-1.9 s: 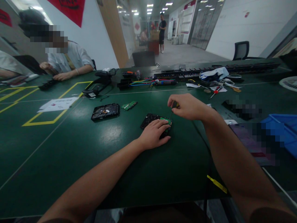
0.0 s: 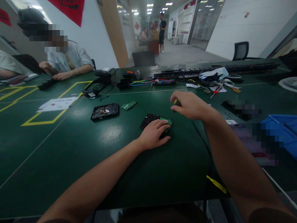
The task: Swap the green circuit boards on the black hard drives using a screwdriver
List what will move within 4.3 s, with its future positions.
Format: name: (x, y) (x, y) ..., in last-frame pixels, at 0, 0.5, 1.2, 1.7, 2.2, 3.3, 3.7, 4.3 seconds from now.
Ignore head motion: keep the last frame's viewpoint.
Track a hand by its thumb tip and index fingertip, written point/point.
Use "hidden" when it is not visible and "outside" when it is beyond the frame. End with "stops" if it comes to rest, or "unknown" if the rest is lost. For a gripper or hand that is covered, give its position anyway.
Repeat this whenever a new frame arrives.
right hand: (172, 107)/(171, 102) (170, 99)/(168, 101) (174, 100)/(174, 99) (178, 98)/(173, 98) (178, 99)/(174, 98) (174, 100)/(175, 100) (175, 101)/(174, 97) (173, 99)/(172, 98)

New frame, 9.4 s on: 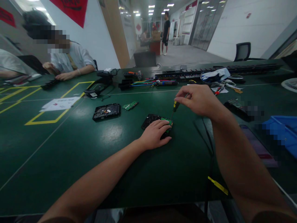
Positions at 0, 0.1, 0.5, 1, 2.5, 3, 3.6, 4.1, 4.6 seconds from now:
right hand: (176, 99)/(175, 99) (177, 99)/(175, 99) (180, 99)/(174, 97) (176, 101)/(175, 100) (174, 106)/(178, 103) (175, 110)/(171, 105) (173, 108)/(174, 106) stops

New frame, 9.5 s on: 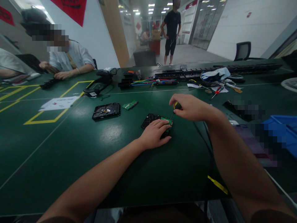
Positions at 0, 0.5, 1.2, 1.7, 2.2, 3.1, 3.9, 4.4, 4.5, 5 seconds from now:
right hand: (175, 110)/(171, 106) (172, 107)/(172, 102) (175, 108)/(171, 102) (173, 109)/(172, 104) (174, 107)/(174, 102) (173, 107)/(173, 100) (172, 107)/(173, 103) (173, 107)/(173, 104) (174, 109)/(171, 106) (174, 107)/(174, 105)

